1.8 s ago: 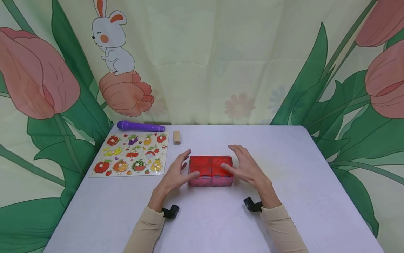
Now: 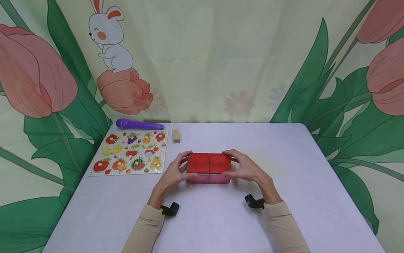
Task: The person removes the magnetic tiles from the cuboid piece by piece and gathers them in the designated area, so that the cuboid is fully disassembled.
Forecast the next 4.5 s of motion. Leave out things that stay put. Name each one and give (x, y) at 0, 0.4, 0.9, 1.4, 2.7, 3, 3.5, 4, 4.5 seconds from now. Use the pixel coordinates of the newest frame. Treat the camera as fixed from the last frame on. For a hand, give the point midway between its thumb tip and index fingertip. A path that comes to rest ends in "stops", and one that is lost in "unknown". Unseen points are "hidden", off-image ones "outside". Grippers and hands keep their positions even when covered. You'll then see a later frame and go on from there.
red square magnetic tile: (220, 163) (218, 162) (218, 162) (218, 162) (218, 161) (218, 162) (221, 161) (223, 154) (228, 144)
right hand: (225, 164) (223, 162) (223, 162) (223, 162) (224, 164) (224, 163) (226, 160) (230, 155) (235, 146)

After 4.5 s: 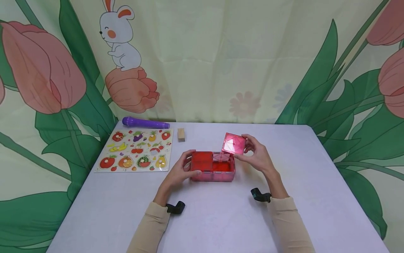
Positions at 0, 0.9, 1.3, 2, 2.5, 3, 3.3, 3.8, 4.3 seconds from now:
red square magnetic tile: (234, 144) (237, 134) (236, 135) (236, 135) (243, 132) (247, 131) stops
right hand: (241, 146) (245, 132) (243, 132) (244, 134) (252, 132) (253, 132) (251, 133) stops

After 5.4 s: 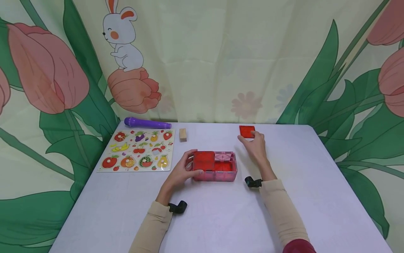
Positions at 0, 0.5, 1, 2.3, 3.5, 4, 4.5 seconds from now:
right hand: (249, 134) (243, 138) (238, 144) (236, 156) (245, 165) (245, 165) (249, 163)

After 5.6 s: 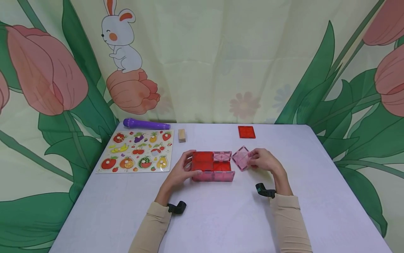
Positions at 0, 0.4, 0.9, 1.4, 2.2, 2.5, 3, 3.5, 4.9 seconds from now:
pink square magnetic tile: (242, 159) (246, 153) (257, 145) (263, 144) (269, 141) (268, 140) (267, 134) (265, 133) (265, 132)
right hand: (251, 160) (254, 154) (265, 148) (271, 147) (277, 143) (276, 142) (275, 137) (274, 135) (273, 134)

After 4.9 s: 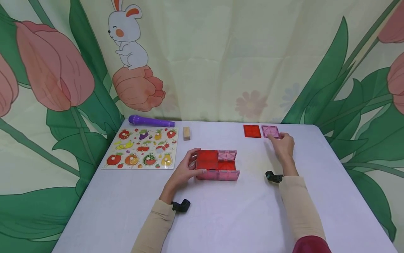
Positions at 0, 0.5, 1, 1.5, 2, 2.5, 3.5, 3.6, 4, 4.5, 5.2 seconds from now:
right hand: (279, 134) (272, 134) (260, 141) (249, 147) (237, 159) (232, 174) (234, 182) (234, 182) (234, 183) (234, 184) (240, 183)

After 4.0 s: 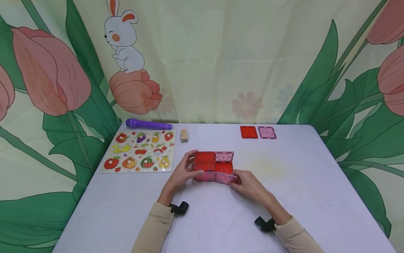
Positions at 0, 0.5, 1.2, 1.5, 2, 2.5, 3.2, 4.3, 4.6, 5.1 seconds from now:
pink square magnetic tile: (227, 179) (226, 179) (233, 179) (235, 173) (244, 166) (254, 158) (266, 150) (281, 148) (284, 149) (288, 146)
right hand: (231, 183) (232, 184) (238, 183) (240, 180) (249, 171) (259, 163) (272, 154) (289, 151) (293, 150) (297, 147)

